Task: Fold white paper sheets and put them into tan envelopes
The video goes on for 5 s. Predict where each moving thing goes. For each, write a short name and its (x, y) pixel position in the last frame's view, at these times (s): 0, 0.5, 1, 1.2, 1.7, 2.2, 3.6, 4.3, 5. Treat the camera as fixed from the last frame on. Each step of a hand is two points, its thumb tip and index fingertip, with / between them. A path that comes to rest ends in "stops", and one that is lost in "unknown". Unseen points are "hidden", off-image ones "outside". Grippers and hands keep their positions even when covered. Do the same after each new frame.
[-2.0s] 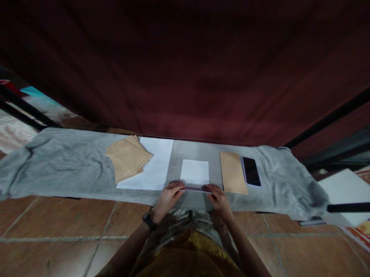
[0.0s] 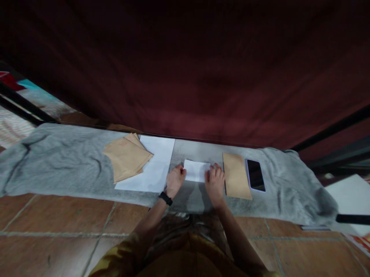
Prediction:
left hand: (184, 171)/(183, 171) (184, 170)/(182, 170) (184, 170)/(183, 168) (197, 173)/(196, 167) (195, 175)/(190, 163) (194, 175)/(192, 164) (199, 178)/(196, 166) (197, 179)/(196, 166) (192, 179)/(188, 166)
right hand: (208, 173)/(210, 168) (197, 180)/(198, 171) (199, 180)/(199, 170) (200, 181)/(199, 171) (205, 181)/(207, 170) (197, 176)/(197, 167) (205, 179)/(208, 168) (199, 181)/(200, 170) (202, 181)/(208, 169)

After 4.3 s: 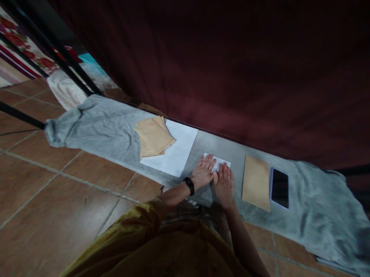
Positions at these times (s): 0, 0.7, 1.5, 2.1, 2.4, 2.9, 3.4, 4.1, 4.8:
white paper sheet: (216, 165) (216, 166) (215, 164) (211, 172) (212, 172) (213, 168) (214, 172) stops
left hand: (214, 173)/(215, 161) (209, 172)/(207, 158) (200, 171)/(208, 169) (203, 160)/(206, 157) (205, 164)/(209, 159) (201, 161)/(200, 155) (204, 170)/(209, 162) (206, 172)/(206, 160) (208, 179)/(209, 167)
right hand: (215, 176)/(219, 165) (218, 177)/(227, 166) (221, 177)/(224, 168) (227, 176)/(224, 175) (227, 176)/(224, 174) (229, 172)/(226, 172) (224, 174)/(224, 168) (215, 176)/(221, 166) (218, 177)/(224, 167)

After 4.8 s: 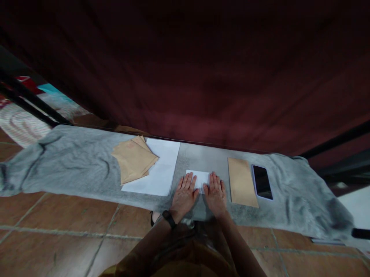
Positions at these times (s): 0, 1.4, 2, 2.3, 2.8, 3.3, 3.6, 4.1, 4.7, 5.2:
left hand: (197, 191)/(196, 178) (200, 192)/(195, 178) (201, 187)/(198, 176) (199, 185)/(200, 174) (197, 185)/(195, 173) (197, 184)/(192, 171) (199, 187)/(200, 175) (204, 188)/(201, 175) (193, 171)/(195, 173) (189, 185)/(196, 186)
right hand: (206, 186)/(210, 175) (206, 186)/(211, 176) (206, 186)/(210, 176) (205, 183)/(207, 173) (203, 185)/(206, 174) (208, 183)/(212, 173) (199, 185)/(199, 174) (206, 182)/(204, 173) (211, 173)/(208, 173) (213, 186)/(208, 188)

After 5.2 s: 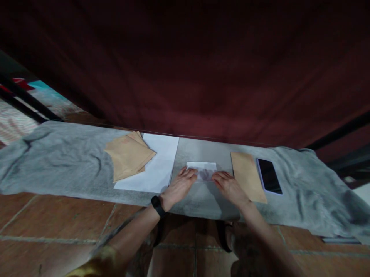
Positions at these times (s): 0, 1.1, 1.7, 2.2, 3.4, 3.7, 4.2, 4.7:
left hand: (190, 180)/(197, 181) (205, 181)/(200, 167) (204, 182)/(199, 167) (199, 180)/(195, 166) (200, 186)/(197, 174) (204, 189)/(200, 177) (196, 181)/(199, 168) (199, 180)/(193, 166)
right hand: (216, 181)/(211, 183) (209, 179)/(212, 167) (206, 178)/(208, 165) (204, 179)/(208, 167) (208, 179)/(213, 167) (209, 179)/(214, 167) (199, 179)/(200, 169) (205, 180)/(211, 168)

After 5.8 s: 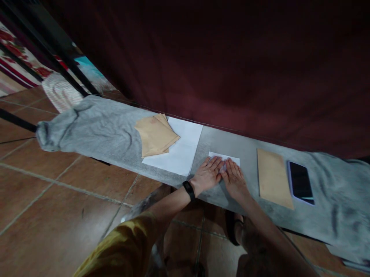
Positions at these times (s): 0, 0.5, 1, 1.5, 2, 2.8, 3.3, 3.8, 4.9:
left hand: (221, 174)/(223, 163) (225, 179)/(222, 162) (225, 179)/(222, 162) (224, 178)/(222, 163) (216, 168)/(214, 156) (215, 176)/(219, 167) (217, 161)/(219, 162) (209, 159)/(210, 147) (218, 169)/(220, 158)
right hand: (223, 173)/(226, 161) (229, 171)/(234, 159) (232, 172)/(240, 160) (230, 172)/(234, 158) (225, 173)/(231, 161) (244, 176)/(236, 164) (242, 172)/(236, 167) (235, 171)/(234, 172) (222, 168)/(225, 158)

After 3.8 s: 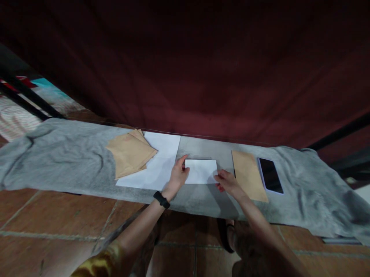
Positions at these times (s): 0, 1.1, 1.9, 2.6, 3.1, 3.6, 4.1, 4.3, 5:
left hand: (188, 169)/(188, 157) (199, 178)/(199, 166) (197, 178)/(193, 165) (203, 189)/(204, 175) (203, 189)/(203, 175) (195, 177)/(192, 165) (194, 176)/(190, 164) (192, 176)/(189, 164) (200, 177)/(201, 166)
right hand: (215, 177)/(214, 178) (202, 176)/(204, 165) (207, 177)/(212, 165) (203, 179)/(204, 168) (206, 179)/(206, 168) (208, 177)/(213, 166) (209, 178)/(215, 167) (210, 179)/(216, 169) (209, 174)/(209, 166)

